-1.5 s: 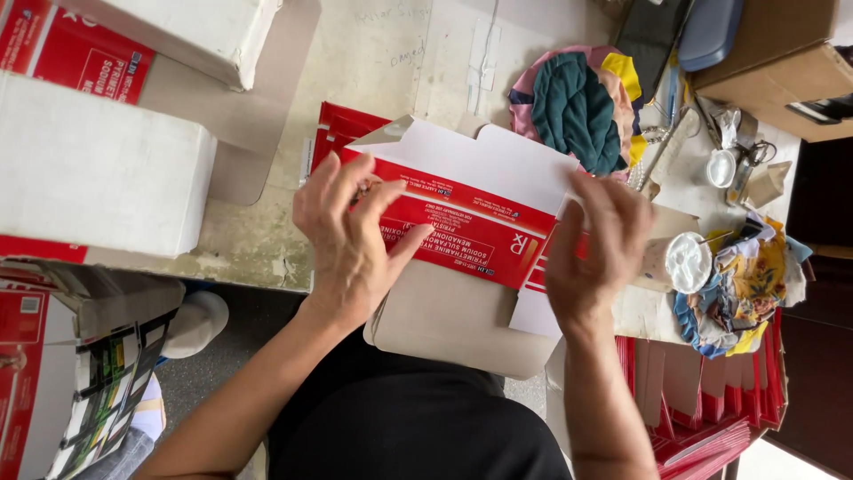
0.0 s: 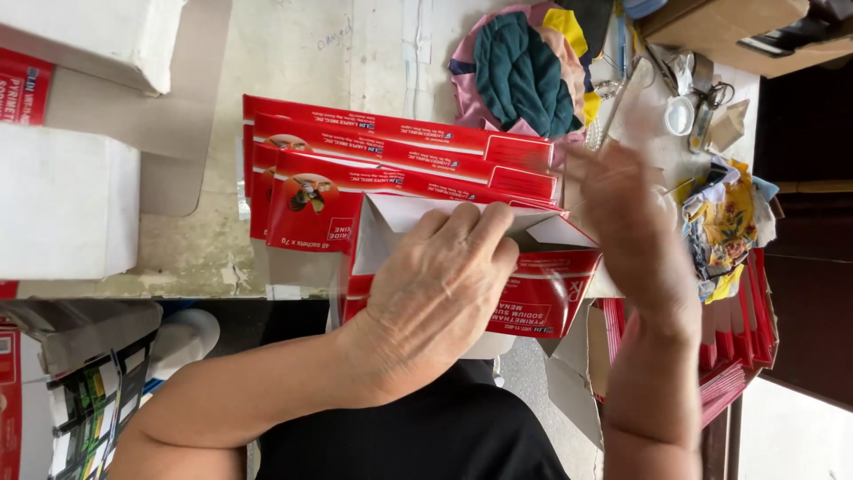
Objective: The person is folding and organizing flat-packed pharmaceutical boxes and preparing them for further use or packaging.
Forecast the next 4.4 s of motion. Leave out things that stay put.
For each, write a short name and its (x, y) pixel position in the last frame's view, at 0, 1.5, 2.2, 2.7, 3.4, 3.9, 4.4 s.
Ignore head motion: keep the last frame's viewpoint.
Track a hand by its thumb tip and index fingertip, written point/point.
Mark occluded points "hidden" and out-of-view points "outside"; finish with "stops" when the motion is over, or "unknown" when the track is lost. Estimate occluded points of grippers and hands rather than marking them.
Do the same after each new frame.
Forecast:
stack of flat red medicine boxes: (400, 157) (363, 198) (417, 68) (425, 86) (360, 109) (412, 96) (381, 111)
red and white medicine box: (467, 273) (379, 232) hidden hidden hidden hidden hidden
left hand: (492, 263)/(482, 256) (277, 208)/(266, 156) (294, 262)/(97, 132) (318, 227)/(227, 160) (323, 244)/(121, 76) (334, 241)/(41, 8) (332, 212)/outside
right hand: (586, 196)/(637, 119) (438, 256)/(423, 104) (487, 199)/outside (478, 199)/outside (473, 200)/outside (465, 193)/outside (459, 193)/outside

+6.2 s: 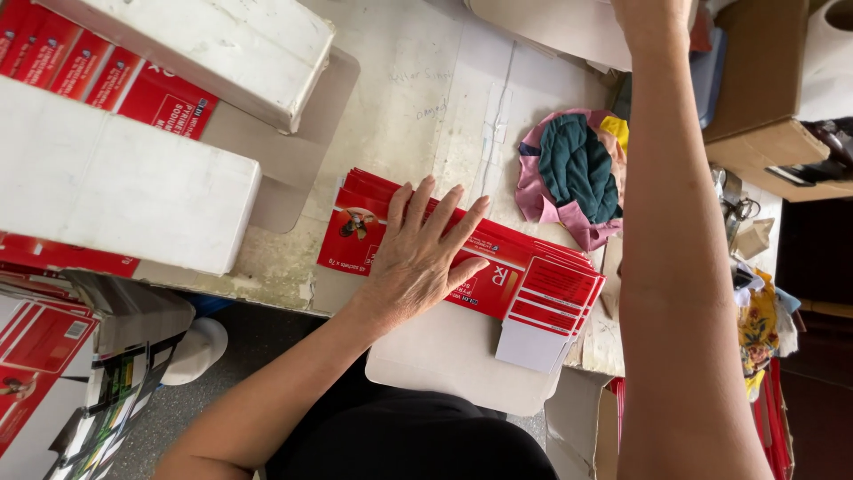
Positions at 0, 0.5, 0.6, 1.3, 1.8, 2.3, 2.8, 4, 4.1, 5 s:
red and white medicine box: hidden hidden hidden (617, 108) (451, 270) (490, 321) (495, 324) (459, 284) (461, 284) (466, 289)
left hand: (488, 267)/(485, 204) (487, 264)/(482, 203) (487, 264)/(481, 203) (434, 231)/(417, 147) (370, 272)/(383, 261) (414, 280)/(412, 276) (387, 264)/(391, 260) (428, 301)/(393, 215) (428, 297)/(392, 215) (441, 294)/(390, 247)

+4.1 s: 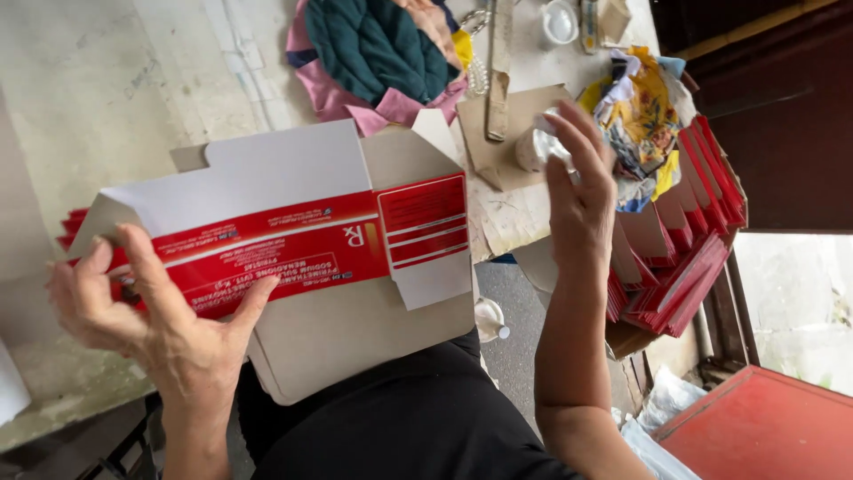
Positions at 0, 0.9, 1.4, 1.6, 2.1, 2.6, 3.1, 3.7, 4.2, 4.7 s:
stack of flat red medicine boxes: (76, 227) (76, 227) (76, 227) (76, 227) (76, 227) (76, 227) (76, 227) (291, 289) (265, 295) (193, 229)
red and white medicine box: (293, 253) (263, 271) (227, 297) (259, 307) (303, 321) (287, 352) (317, 323) (291, 306) (262, 339) hidden
left hand: (268, 287)/(131, 236) (271, 279)/(150, 274) (250, 294)/(141, 292) (206, 277)/(193, 236) (321, 345)/(280, 304) (334, 343)/(308, 317) (282, 312)/(266, 323) (268, 305)/(226, 208) (236, 346)/(213, 221) (134, 313)/(75, 177)
right hand: (554, 163)/(538, 128) (255, 220)/(177, 210) (336, 211)/(299, 182) (395, 222)/(462, 152) (382, 319)/(352, 193) (329, 269)/(204, 171) (412, 187)/(421, 106) (337, 299)/(280, 162) (347, 321)/(271, 149) (385, 64)/outside

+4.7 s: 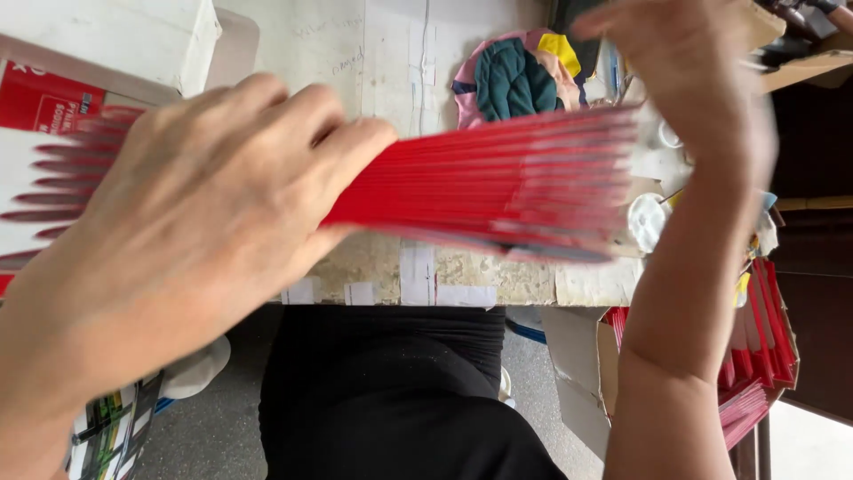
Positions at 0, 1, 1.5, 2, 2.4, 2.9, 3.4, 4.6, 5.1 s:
stack of flat red medicine boxes: (380, 187) (358, 191) (341, 223) (485, 285) (473, 262) (453, 241) (464, 255) (440, 273) (448, 253)
round teal, pink and yellow cloth rag: (517, 80) (596, 126) (410, 69) (410, 69) (401, 82) (311, 163) (337, 171) (328, 201) (243, 219)
left hand: (340, 227)/(369, 119) (341, 221)/(392, 153) (393, 235)/(421, 187) unknown
right hand: (551, 115)/(575, 4) (620, 158)/(631, 52) (518, 282)/(558, 61) (604, 305)/(674, 164) (590, 301)/(671, 163) (562, 253)/(675, 100) (559, 263)/(652, 114) (557, 278)/(638, 126) (557, 266)/(649, 116)

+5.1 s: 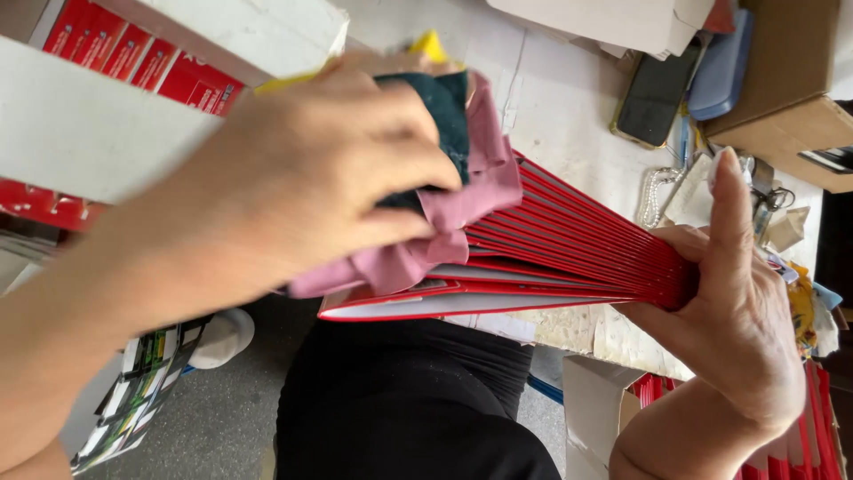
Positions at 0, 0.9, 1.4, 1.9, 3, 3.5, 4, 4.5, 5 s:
stack of flat red medicine boxes: (533, 247) (516, 261) (512, 256) (508, 221) (522, 204) (530, 188) (533, 202) (522, 192) (517, 241)
round teal, pink and yellow cloth rag: (413, 167) (414, 169) (395, 176) (297, 76) (395, 122) (396, 178) (368, 154) (328, 81) (509, 96)
left hand: (411, 216)/(430, 183) (453, 171)/(461, 136) (464, 138)/(454, 139) (393, 48)/(385, 30) (357, 199)/(384, 177) (387, 246)/(371, 213) (358, 254)/(381, 222) (281, 64)/(289, 66) unknown
right hand: (612, 292)/(735, 164) (605, 297)/(720, 166) (599, 295)/(706, 165) (597, 280)/(716, 142) (597, 273)/(699, 131) (601, 265)/(716, 114) (597, 264)/(703, 121) (606, 271)/(733, 134) (627, 307)/(760, 176)

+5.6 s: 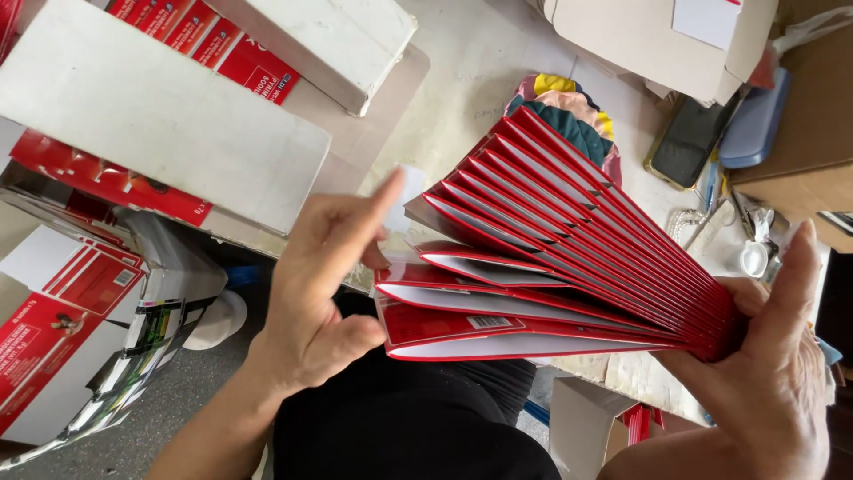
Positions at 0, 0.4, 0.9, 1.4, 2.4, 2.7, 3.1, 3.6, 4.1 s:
stack of flat red medicine boxes: (560, 260) (559, 262) (560, 269) (567, 276) (569, 291) (530, 283) (576, 258) (583, 253) (621, 286)
red and white medicine box: hidden hidden hidden (559, 209) (561, 158) stops
left hand: (374, 339)/(390, 190) (365, 293)/(416, 230) (435, 311)/(461, 188) (426, 397)/(472, 163) (450, 282)/(417, 147) (449, 304)/(431, 168) (465, 280)/(444, 171) (433, 343)/(401, 114) (535, 314)/(509, 250)
right hand: (649, 333)/(822, 234) (653, 331)/(826, 230) (654, 336)/(825, 235) (661, 333)/(833, 230) (692, 386)/outside (633, 332)/(702, 300) (688, 315)/(845, 313) (677, 348)/(842, 297) (625, 398)/(758, 333)

